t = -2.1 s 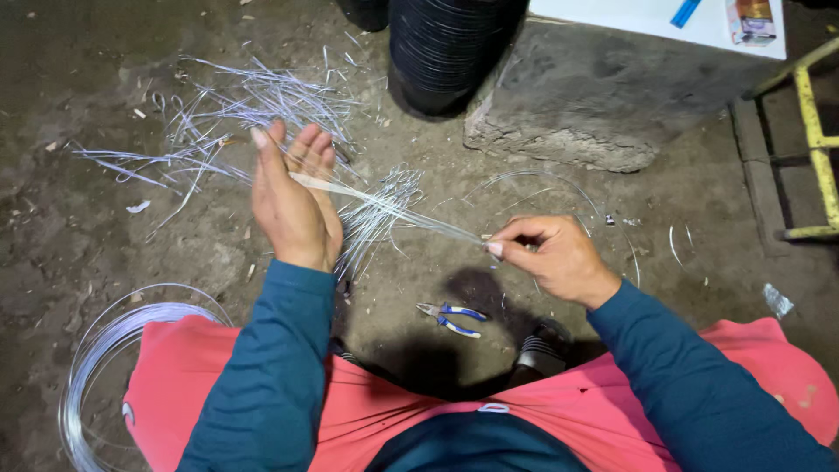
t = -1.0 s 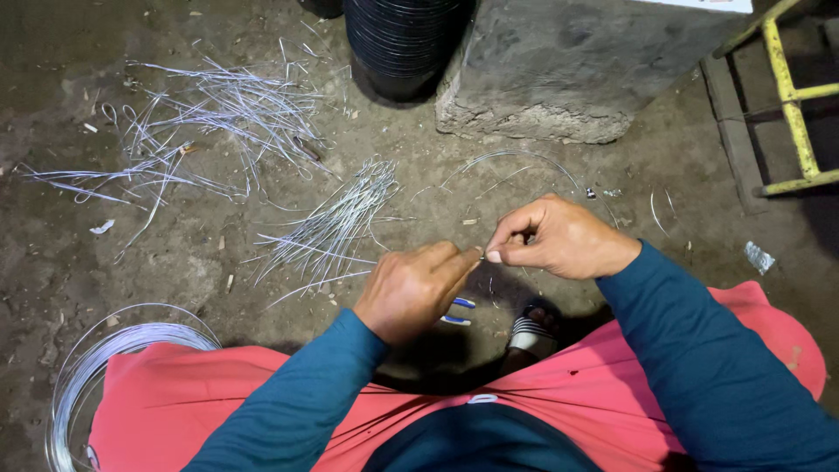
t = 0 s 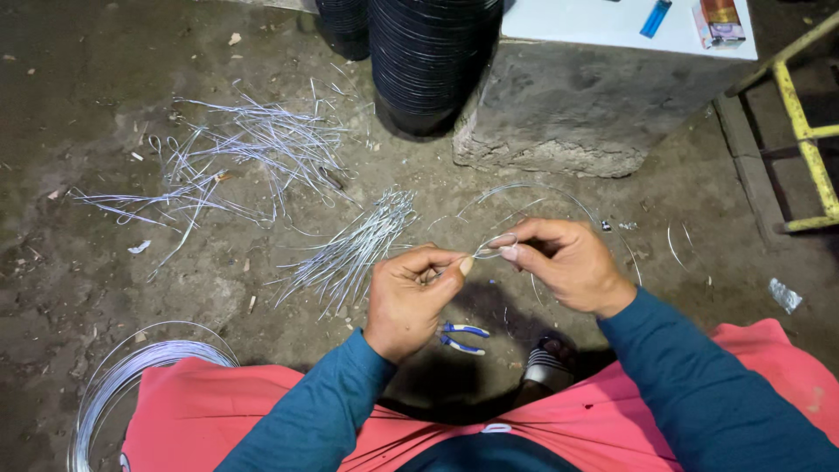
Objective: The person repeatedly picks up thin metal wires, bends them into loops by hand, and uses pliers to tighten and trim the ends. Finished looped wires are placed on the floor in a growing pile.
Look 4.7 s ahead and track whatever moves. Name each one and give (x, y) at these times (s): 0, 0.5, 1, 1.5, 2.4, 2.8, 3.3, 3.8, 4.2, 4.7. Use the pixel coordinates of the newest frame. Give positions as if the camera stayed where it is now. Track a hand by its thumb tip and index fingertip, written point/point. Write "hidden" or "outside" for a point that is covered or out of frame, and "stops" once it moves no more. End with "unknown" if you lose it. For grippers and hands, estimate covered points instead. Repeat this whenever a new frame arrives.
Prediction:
bunch of thin looped wires: (472, 256) (466, 258) (478, 277) (461, 254) (463, 258) (478, 280) (465, 266) (464, 272) (481, 283) (458, 260)
left hand: (464, 267)/(467, 260) (460, 264)/(457, 253) (473, 285)/(474, 281) (452, 261)/(448, 253) (455, 265)/(454, 256) (463, 288)/(467, 278) (458, 276)/(458, 267) (457, 279)/(455, 272) (468, 294)/(471, 284) (452, 268)/(450, 260)
right hand: (506, 254)/(493, 243) (476, 290)/(470, 275) (484, 265)/(474, 265) (481, 287)/(477, 277) (482, 299)/(472, 294) (494, 246)/(488, 242) (489, 294)/(481, 286) (474, 296)/(463, 296) (492, 260)/(487, 259) (476, 293)/(467, 295)

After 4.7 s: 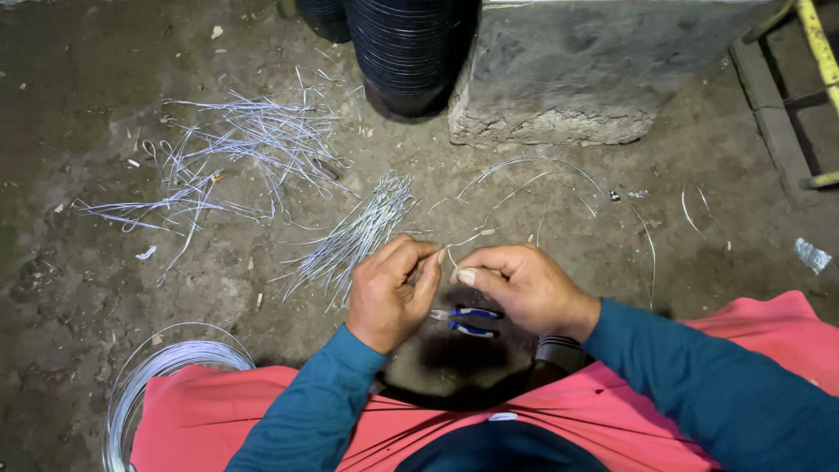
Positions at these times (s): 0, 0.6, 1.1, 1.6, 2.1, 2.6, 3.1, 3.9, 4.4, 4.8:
blue and cream handled pliers: (465, 320) (465, 320) (465, 320) (465, 320) (465, 320) (465, 320) (465, 320) (454, 325) (448, 304) (442, 266)
bunch of thin looped wires: (447, 248) (449, 247) (441, 236) (465, 240) (455, 238) (576, 125) (413, 245) (376, 176) (378, 220) (387, 224)
left hand: (438, 258)/(436, 250) (445, 256)/(450, 254) (437, 240)/(441, 239) (458, 262)/(452, 244) (423, 255)/(421, 250) (297, 232)/(298, 235) (443, 271)/(448, 269) (406, 258)/(401, 246) (373, 235)/(366, 222) (381, 222)/(384, 220)
right hand: (469, 280)/(460, 283) (477, 279)/(464, 271) (469, 289)/(458, 290) (491, 219)/(477, 227) (570, 196)/(579, 217) (773, 120)/(774, 161) (450, 292)/(445, 286) (470, 345)/(461, 316) (445, 309)/(447, 311) (442, 272)/(442, 284)

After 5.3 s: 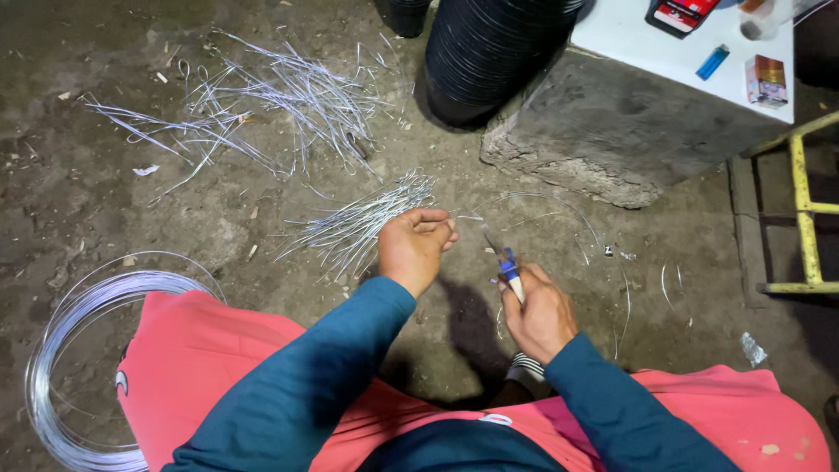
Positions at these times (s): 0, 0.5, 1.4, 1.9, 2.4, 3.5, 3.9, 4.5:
blue and cream handled pliers: (507, 267) (499, 249) (495, 259) (496, 279) stops
bunch of thin looped wires: (455, 218) (469, 234) (476, 238) (490, 210) (515, 203) (534, 176) (539, 174) (539, 171)
left hand: (449, 224)/(447, 219) (468, 243)/(464, 234) (467, 245)/(460, 239) (462, 242)/(459, 231) (470, 244)/(467, 237) (470, 244)/(471, 246) (466, 239)/(470, 244) (456, 242)/(463, 248)
right hand: (504, 287)/(505, 274) (499, 276)/(506, 248) (493, 274)/(504, 260) (492, 299)/(483, 298) (491, 302)/(490, 295) (495, 299)/(500, 289) (493, 299)/(500, 296) (489, 298)/(494, 286)

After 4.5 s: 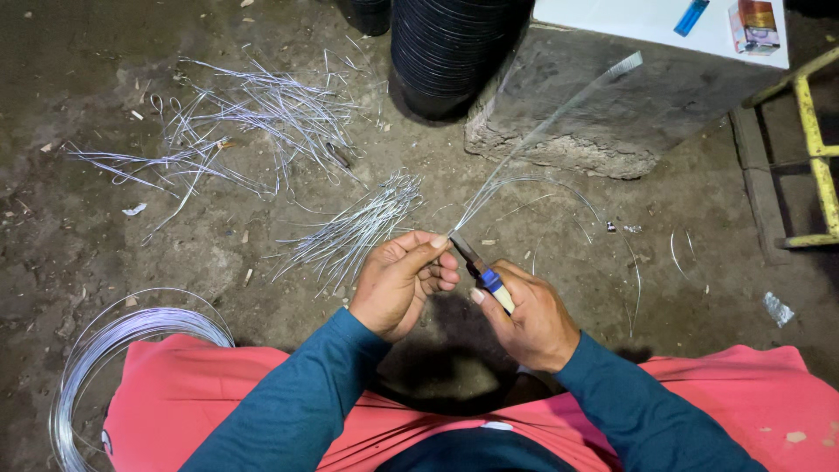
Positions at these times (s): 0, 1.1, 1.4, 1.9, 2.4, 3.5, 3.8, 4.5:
blue and cream handled pliers: (485, 275) (503, 253) (492, 256) (495, 255) (489, 255) (489, 272) (478, 280) (472, 280)
bunch of thin looped wires: (511, 157) (485, 136) (504, 140) (449, 140) (442, 135) (504, 129) (527, 164) (527, 167)
left hand: (435, 242)/(443, 247) (441, 247)/(452, 241) (457, 255)/(474, 252) (458, 251)/(464, 252) (449, 248)/(459, 247) (430, 242)/(424, 233) (434, 248)/(430, 244) (437, 255)/(430, 245)
right hand: (476, 296)/(479, 282) (482, 274)/(478, 272) (465, 281)/(464, 278) (473, 281)/(478, 275) (470, 286)/(474, 283) (477, 289)/(479, 295) (471, 303)/(475, 300) (466, 303)/(472, 292)

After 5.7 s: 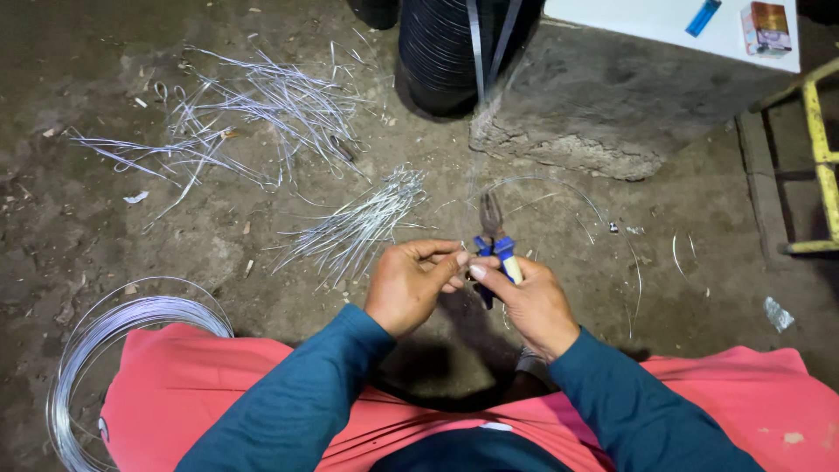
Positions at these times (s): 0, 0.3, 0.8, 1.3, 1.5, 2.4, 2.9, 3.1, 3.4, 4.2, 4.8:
blue and cream handled pliers: (494, 248) (495, 244) (498, 244) (475, 265) (461, 291) (489, 246) (492, 251) (491, 253) (491, 252) (490, 268) (462, 329)
bunch of thin looped wires: (478, 138) (452, 143) (426, 146) (395, 178) (351, 174) (429, 193) (449, 216) (451, 218) (453, 221) (449, 232) (115, 79)
left hand: (462, 258)/(463, 251) (467, 263)/(475, 256) (463, 252)/(476, 254) (406, 196)/(409, 196) (326, 148)/(335, 145) (426, 206)/(429, 208) (445, 225)/(447, 225) (445, 231)/(445, 230) (448, 232)/(447, 231) (455, 237)/(451, 240) (177, 127)/(180, 94)
right hand: (478, 271)/(472, 269) (491, 263)/(480, 268) (491, 265)/(479, 269) (471, 292)/(467, 293) (458, 317)/(455, 316) (483, 263)/(488, 257) (487, 269)/(490, 249) (487, 271)/(490, 253) (488, 270)/(495, 259) (492, 289)/(495, 303) (474, 348)/(483, 341)

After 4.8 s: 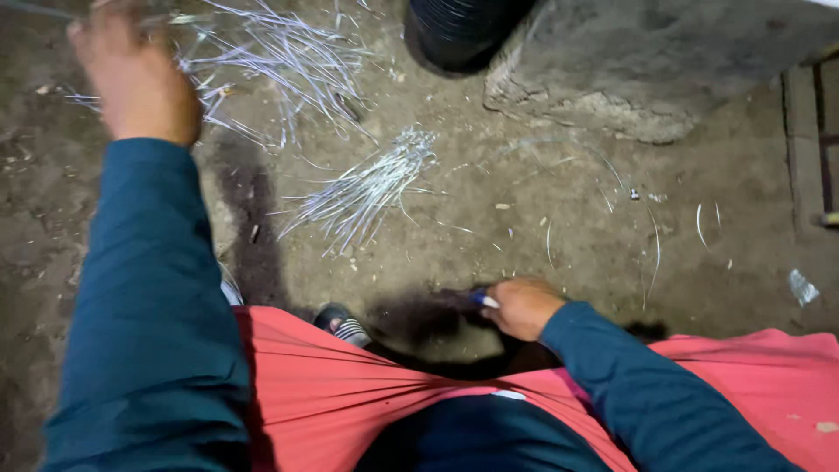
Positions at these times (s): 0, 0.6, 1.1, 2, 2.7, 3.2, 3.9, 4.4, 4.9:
blue and cream handled pliers: (475, 298) (449, 303) (456, 314) stops
bunch of thin looped wires: hidden hidden hidden (446, 191) (537, 271) (523, 269) (529, 200) (574, 185) (585, 171)
left hand: (171, 76)/(172, 38) (380, 211)/(385, 208) (402, 226)/(400, 230) (444, 177)/(448, 168) (495, 185)/(496, 179) (522, 189)/(530, 192) (516, 220)/(539, 225) (515, 245)/(551, 225) (515, 233)/(546, 224)
right hand: (487, 317)/(496, 310) (456, 314)/(460, 304) (437, 233)/(429, 215) (460, 192)/(468, 183) (521, 167)/(513, 164) (548, 160)/(544, 156) (621, 113)/(619, 112) (701, 87)/(701, 90) (721, 74)/(721, 78)

